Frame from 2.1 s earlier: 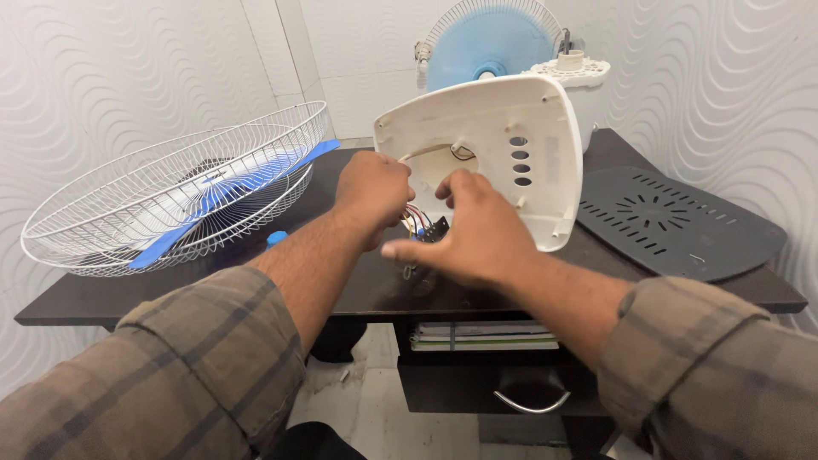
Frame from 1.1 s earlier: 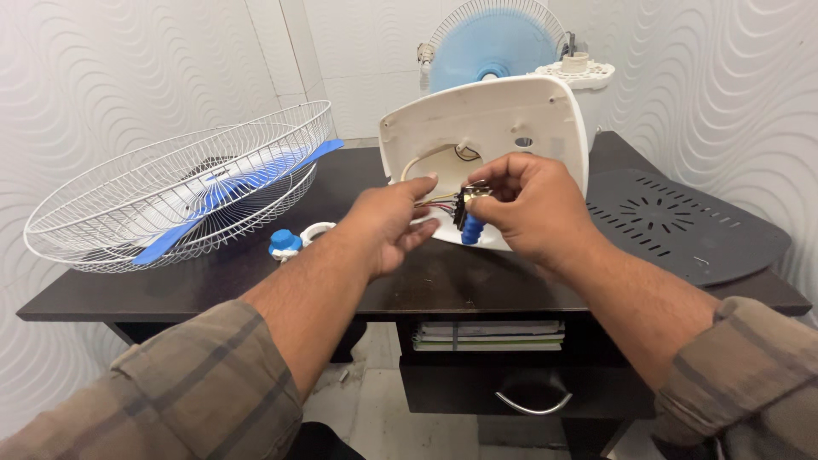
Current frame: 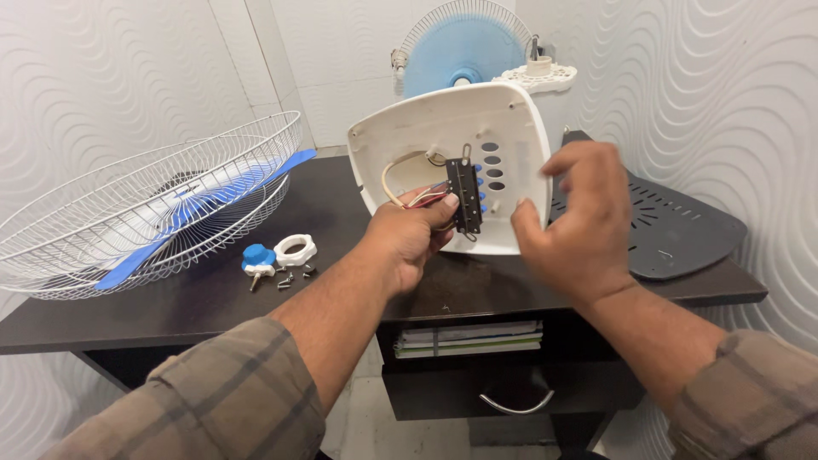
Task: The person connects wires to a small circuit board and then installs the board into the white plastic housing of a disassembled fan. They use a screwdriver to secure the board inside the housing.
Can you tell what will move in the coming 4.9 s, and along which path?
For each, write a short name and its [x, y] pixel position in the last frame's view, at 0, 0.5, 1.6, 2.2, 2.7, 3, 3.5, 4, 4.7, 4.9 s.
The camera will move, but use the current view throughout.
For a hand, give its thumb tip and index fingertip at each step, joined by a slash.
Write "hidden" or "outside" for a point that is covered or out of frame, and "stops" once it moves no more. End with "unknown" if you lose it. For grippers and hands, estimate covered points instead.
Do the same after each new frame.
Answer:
white plastic fan base housing: [452, 164] [454, 167] [457, 169] [458, 170] [462, 173] [464, 175] [466, 174] [460, 174] [458, 173] [462, 167]
black switch board with blue buttons and wires: [465, 195] [478, 185] [491, 170] [488, 177] [495, 178] [498, 179] [501, 180] [497, 180] stops
left hand: [455, 202]/[453, 190] [468, 192]/[462, 181] [482, 188]/[478, 185] [477, 196]/[474, 188] [441, 183]/[443, 212] [376, 207]/[334, 190] [397, 227]/[370, 203] [395, 227]/[359, 204] [442, 251]/[447, 190] [464, 200]/[451, 159]
right hand: [530, 202]/[553, 167] [520, 177]/[515, 157] [492, 199]/[522, 174] [492, 197]/[524, 176] [500, 195]/[517, 178] [502, 198]/[517, 178] [503, 200]/[515, 177] [501, 199]/[516, 184] stops

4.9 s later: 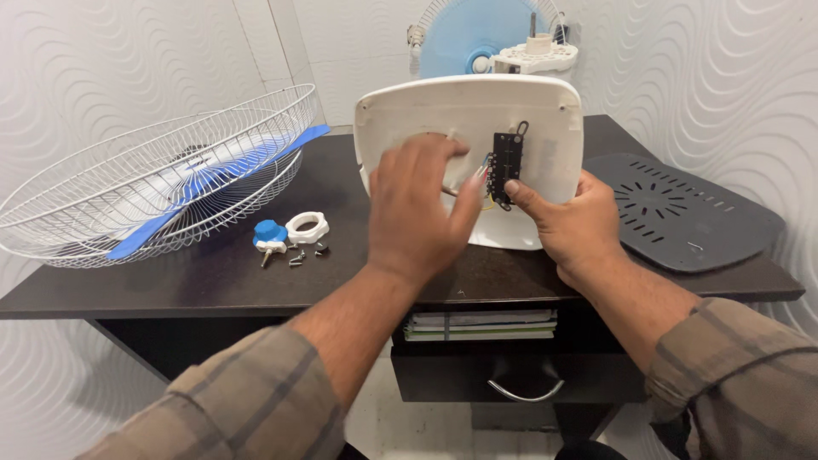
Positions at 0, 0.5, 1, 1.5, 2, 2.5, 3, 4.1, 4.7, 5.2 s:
black switch board with blue buttons and wires: [506, 166] [510, 152] [502, 140] [497, 150] [499, 159] [502, 167] [501, 169] [499, 165] [500, 169] [512, 170]
left hand: [474, 190]/[462, 147] [529, 135]/[501, 146] [516, 130]/[502, 146] [523, 143]/[499, 139] [511, 129]/[503, 145] [488, 115]/[492, 164] [497, 120]/[494, 152] [454, 206]/[423, 166] [376, 214]/[364, 210] [283, 261]/[277, 252]

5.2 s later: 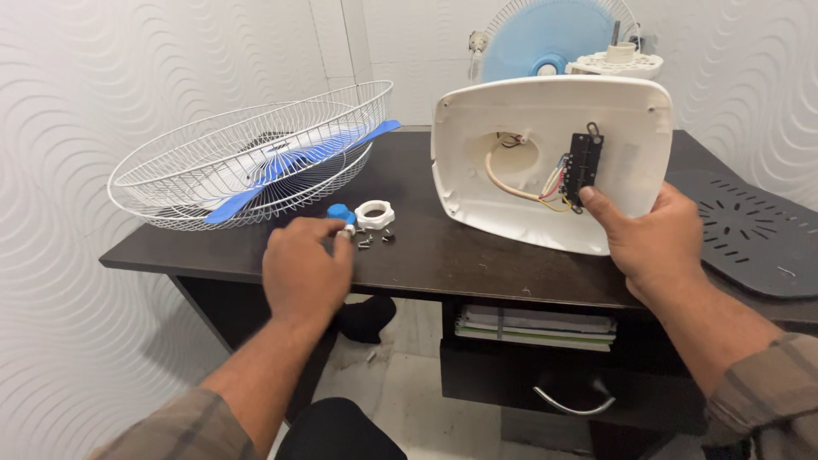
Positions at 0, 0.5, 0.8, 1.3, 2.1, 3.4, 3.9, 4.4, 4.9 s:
white plastic fan base housing: [550, 162] [544, 161] [546, 160] [543, 161] [543, 160] [528, 149] [532, 148] stops
black switch board with blue buttons and wires: [583, 166] [581, 167] [581, 166] [578, 167] [578, 166] [565, 160] [569, 157] [570, 157] [572, 150]
left hand: [346, 233]/[340, 225] [456, 260]/[417, 228] [449, 272]/[423, 246] [358, 254]/[367, 244] [384, 244]/[378, 237] [561, 148]/[554, 143] [561, 213]/[562, 218] [560, 207]/[563, 210] [558, 206]/[564, 213]
right hand: [586, 194]/[599, 185] [583, 197]/[600, 192] [586, 195]/[599, 188] [583, 195]/[598, 190] [582, 195]/[597, 186] [569, 187]/[582, 179] [575, 183]/[590, 177] [576, 182]/[589, 176] [576, 176]/[585, 172]

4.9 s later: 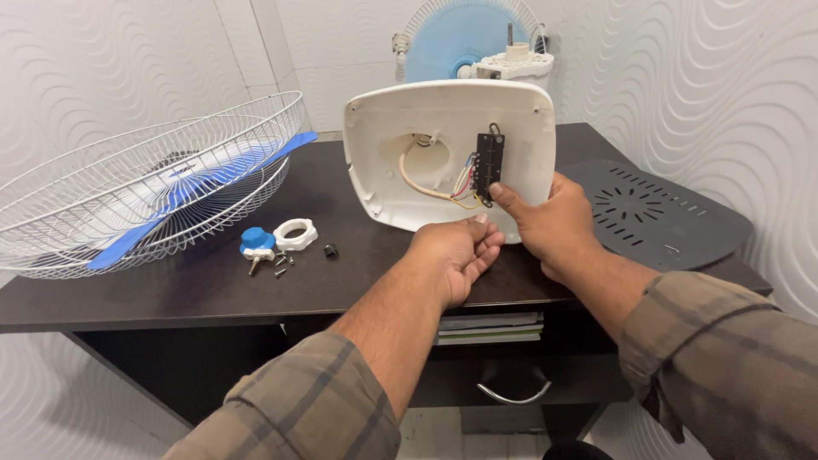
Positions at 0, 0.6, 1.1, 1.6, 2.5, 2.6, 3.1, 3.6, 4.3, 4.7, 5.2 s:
left hand: [484, 217]/[491, 223] [481, 209]/[488, 212] [483, 207]/[489, 215] [479, 211]/[487, 215] [479, 203]/[483, 208] [479, 202]/[483, 208] [479, 205]/[483, 209] [472, 197]/[479, 201] [466, 198]/[468, 203] [498, 213]/[501, 214] [488, 224]/[489, 224]

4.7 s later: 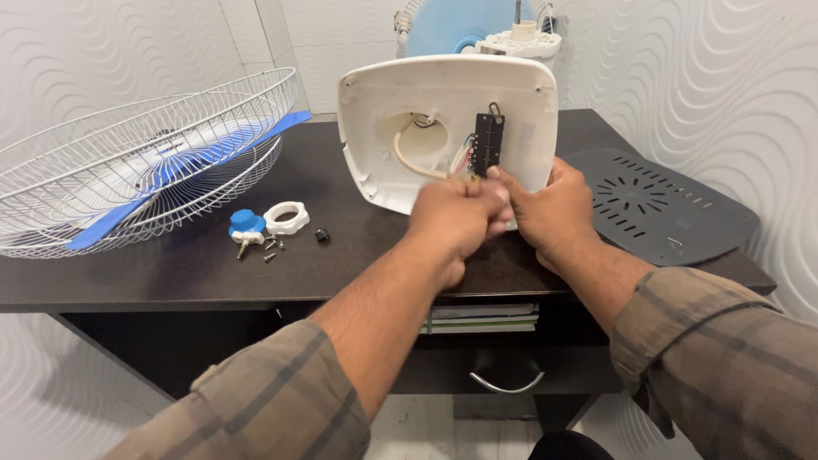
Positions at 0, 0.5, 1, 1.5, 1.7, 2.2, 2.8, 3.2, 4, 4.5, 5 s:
white plastic fan base housing: [450, 138] [451, 141] [446, 137] [443, 137] [443, 138] [441, 137] [435, 136] [434, 149] [420, 150] [402, 151] [399, 151]
left hand: [502, 197]/[505, 198] [491, 208]/[492, 208] [485, 196]/[483, 189] [481, 189]/[482, 191] [479, 188]/[482, 189] [490, 197]/[485, 191] [484, 204]/[467, 182] [444, 228]/[446, 221] [360, 195]/[380, 207] [353, 190]/[376, 199] [374, 207]/[388, 219]
right hand: [493, 174]/[507, 173] [494, 174]/[508, 170] [490, 170]/[503, 166] [487, 171]/[501, 169] [487, 171]/[500, 168] [486, 169]/[516, 165] [490, 163]/[529, 157] [617, 127]/[599, 154] [475, 192]/[487, 171] [498, 210]/[484, 174] [507, 231]/[517, 213]

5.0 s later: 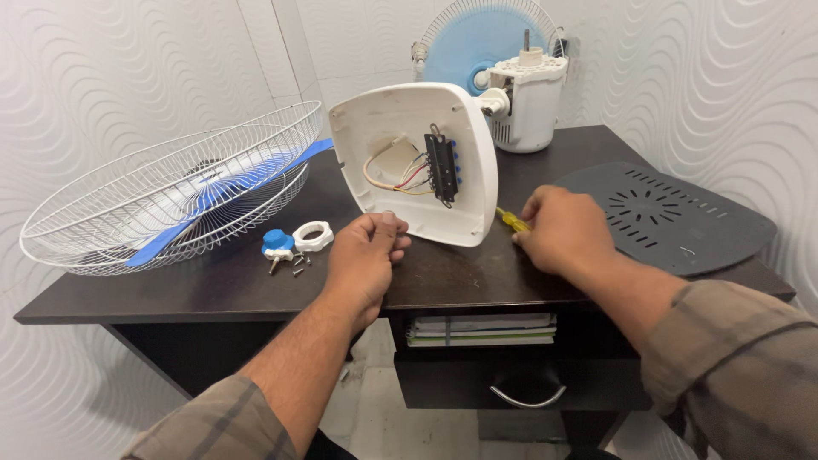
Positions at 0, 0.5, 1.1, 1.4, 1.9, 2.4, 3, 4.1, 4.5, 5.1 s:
white plastic fan base housing: [415, 164] [416, 164] [462, 165] stops
yellow-handled screwdriver: [513, 221] [537, 176] [591, 166] [585, 166] [512, 206] [444, 242] [446, 241] [441, 243] [438, 242] [444, 247]
left hand: [393, 215]/[406, 227] [409, 224]/[414, 229] unknown
right hand: [521, 238]/[531, 220] [473, 213]/[515, 193] [546, 208]/[571, 190] [529, 207]/[564, 191] [497, 228]/[506, 239] [444, 254]/[444, 245] [441, 254]/[443, 242] [447, 253]/[444, 260] [445, 251]/[436, 262] [450, 246]/[441, 267]

